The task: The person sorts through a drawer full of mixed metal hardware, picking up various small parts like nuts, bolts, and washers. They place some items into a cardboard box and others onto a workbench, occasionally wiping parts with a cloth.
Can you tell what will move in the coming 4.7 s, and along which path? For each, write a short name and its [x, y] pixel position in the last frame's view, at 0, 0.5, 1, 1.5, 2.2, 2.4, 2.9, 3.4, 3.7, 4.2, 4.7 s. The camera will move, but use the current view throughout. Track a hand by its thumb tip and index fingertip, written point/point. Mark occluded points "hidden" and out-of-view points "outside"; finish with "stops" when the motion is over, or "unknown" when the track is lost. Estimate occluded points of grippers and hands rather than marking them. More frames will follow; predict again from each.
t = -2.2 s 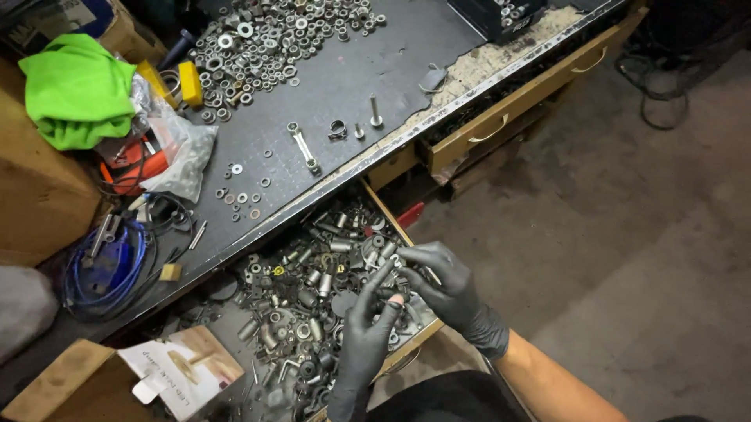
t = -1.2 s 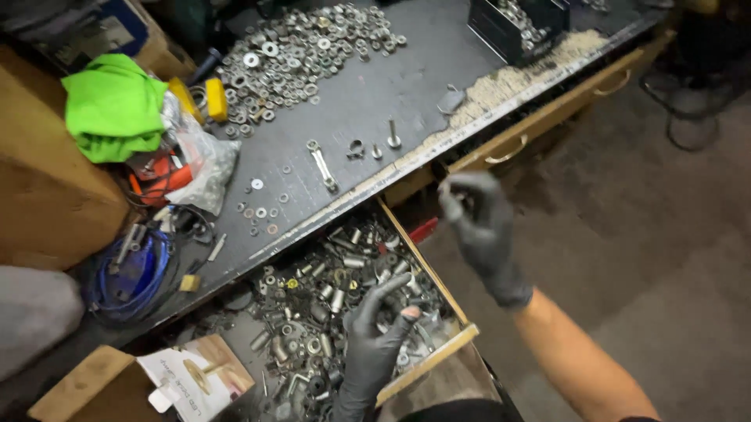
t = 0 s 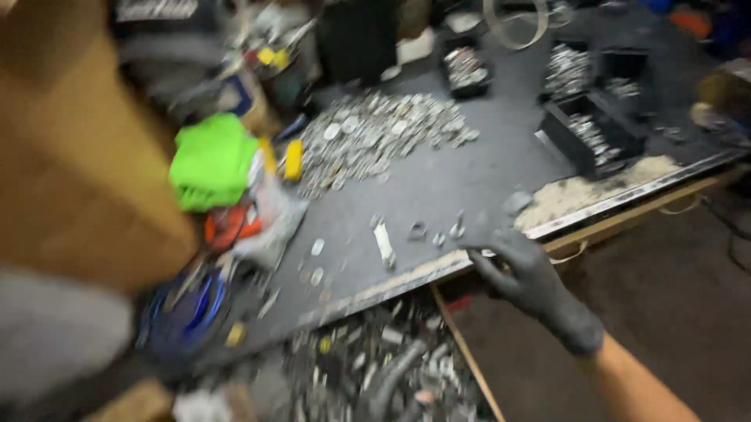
thin metal washer: hidden hidden hidden hidden outside outside [347, 407] [321, 297] hidden hidden hidden
right hand: [469, 248]/[468, 244] outside outside outside outside outside [349, 407]/[343, 406] [325, 294]/[325, 298] [324, 346]/[315, 347] [310, 421]/[304, 414] outside

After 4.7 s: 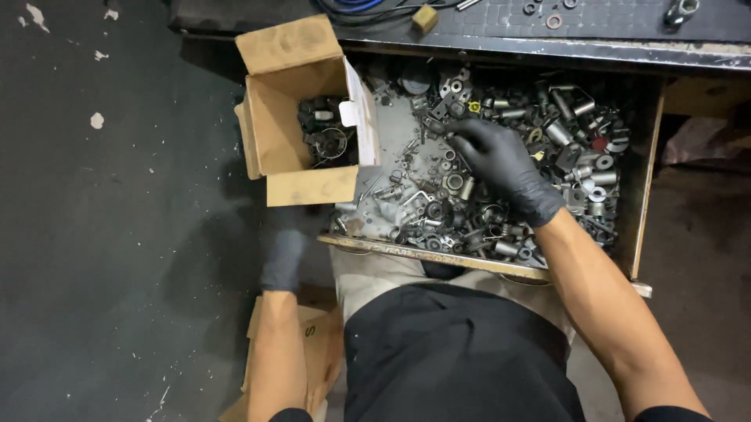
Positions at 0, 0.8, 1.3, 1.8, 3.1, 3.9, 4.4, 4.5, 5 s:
left hand: [342, 207]/[325, 197] [431, 176]/[433, 161] [450, 169]/[449, 151] [404, 198]/[396, 185] [323, 210]/[315, 218] [397, 200]/[401, 193] [367, 228]/[366, 201] [362, 230]/[358, 202] [388, 204]/[374, 188]
right hand: [451, 146]/[443, 133] [452, 160]/[455, 155] [461, 167]/[458, 151] [456, 190]/[454, 178] [420, 199]/[421, 202] [431, 166]/[422, 154] [433, 162]/[429, 146] [432, 169]/[427, 151] [407, 224]/[392, 214]

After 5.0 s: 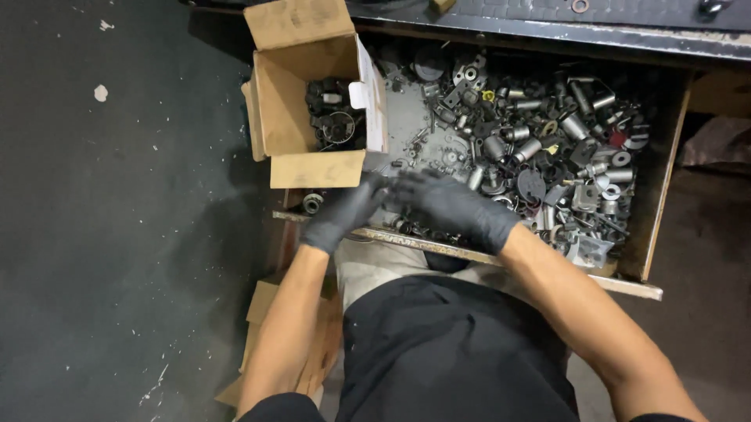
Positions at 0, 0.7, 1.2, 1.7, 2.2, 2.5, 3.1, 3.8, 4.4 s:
small crumpled plastic parts bag: hidden [411, 196] [452, 186] [495, 220] [522, 240] [530, 250] [540, 271] [556, 298] [549, 281]
left hand: [395, 190]/[381, 174] [405, 204]/[405, 193] [443, 196]/[440, 168] [490, 223]/[483, 197] [504, 242]/[508, 245] [518, 273]/[513, 242] [521, 290]/[516, 250] [524, 322]/[521, 280] [524, 308]/[510, 251]
right hand: [414, 212]/[399, 201] [426, 199]/[417, 183] [460, 194]/[462, 185] [491, 231]/[506, 208] [512, 245]/[535, 259] [525, 249]/[534, 272] [539, 302]/[564, 242] [569, 331]/[566, 273] [562, 317]/[561, 264]

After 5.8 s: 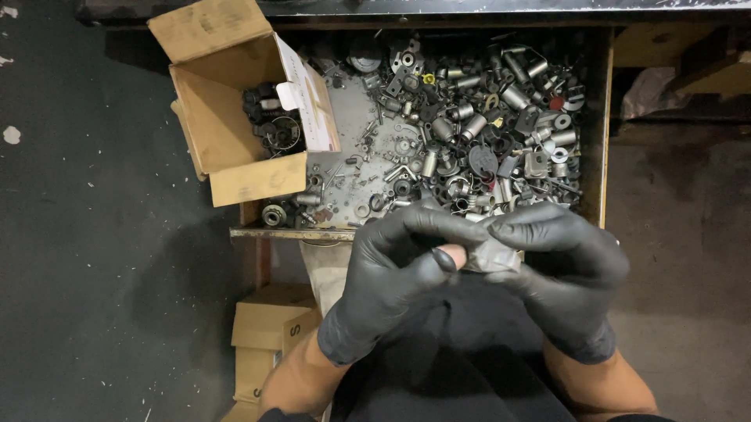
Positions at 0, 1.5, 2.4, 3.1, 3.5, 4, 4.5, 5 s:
small crumpled plastic parts bag: [493, 254] [490, 259] [486, 276] [467, 284] [464, 280] [459, 299] [485, 333] [463, 314]
left hand: [458, 252]/[473, 234] [471, 276]/[468, 248] [476, 296]/[475, 270] [457, 271]/[450, 273] [440, 245]/[452, 264] [451, 288]/[451, 278] [456, 302]/[448, 311] [435, 288]/[439, 295]
right hand: [486, 267]/[509, 239] [494, 259]/[504, 245] [489, 293]/[490, 253] [484, 271]/[479, 260] [477, 263]/[470, 249] [456, 298]/[444, 287] [483, 306]/[510, 302] [492, 293]/[482, 289]

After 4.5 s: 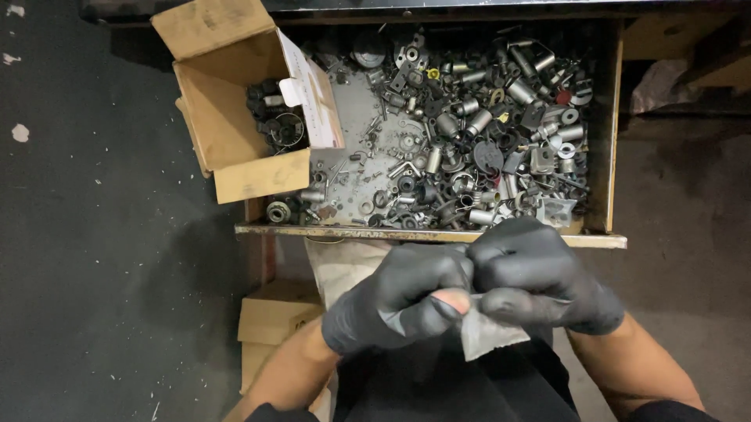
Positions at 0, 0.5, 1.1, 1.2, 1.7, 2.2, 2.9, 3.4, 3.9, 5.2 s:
small crumpled plastic parts bag: [488, 331] [466, 311] [441, 261] [439, 242] [456, 190] [440, 193] [439, 181] [435, 200] [450, 197] [449, 219]
left hand: [458, 300]/[451, 309] [437, 286]/[442, 293] [437, 230]/[434, 216] [443, 244]/[443, 212] [448, 206]/[432, 199] [440, 192]/[443, 178] [435, 186]/[439, 179] [434, 205]/[424, 192] [442, 200]/[441, 194] [448, 261]/[435, 228]
right hand: [486, 303]/[513, 299] [495, 291]/[485, 287] [456, 264]/[450, 245] [445, 254]/[451, 228] [466, 188]/[495, 178] [449, 194]/[454, 180] [445, 182]/[450, 181] [448, 205]/[455, 193] [458, 192]/[457, 196] [458, 236]/[477, 237]

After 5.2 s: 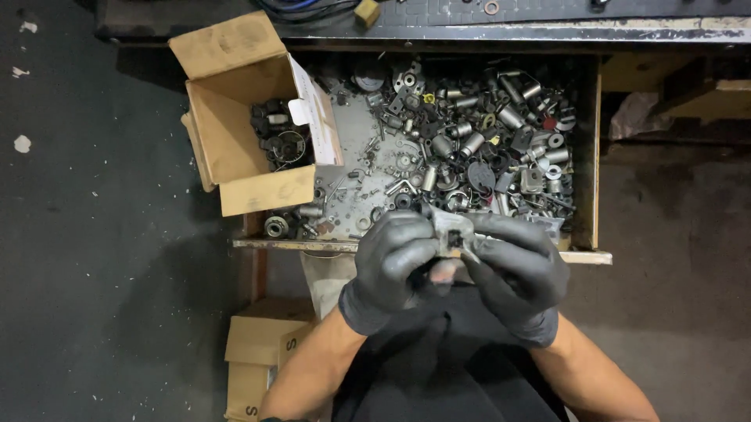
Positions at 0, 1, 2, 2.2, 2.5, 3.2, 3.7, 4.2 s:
small crumpled plastic parts bag: [452, 233] [490, 286] [491, 289] [492, 293] [493, 298] [489, 292] [451, 266] [304, 181]
left hand: [453, 273]/[439, 241] [468, 284]/[467, 256] [467, 303]/[454, 264] [461, 302]/[452, 268] [468, 315]/[456, 280] [457, 303]/[454, 280] [450, 293]/[434, 242] [314, 179]/[313, 182]
right hand: [459, 250]/[477, 251] [506, 287]/[513, 281] [522, 300]/[533, 285] [518, 296]/[531, 284] [524, 298]/[537, 285] [504, 293]/[530, 282] [471, 268]/[476, 264] [437, 207]/[440, 184]

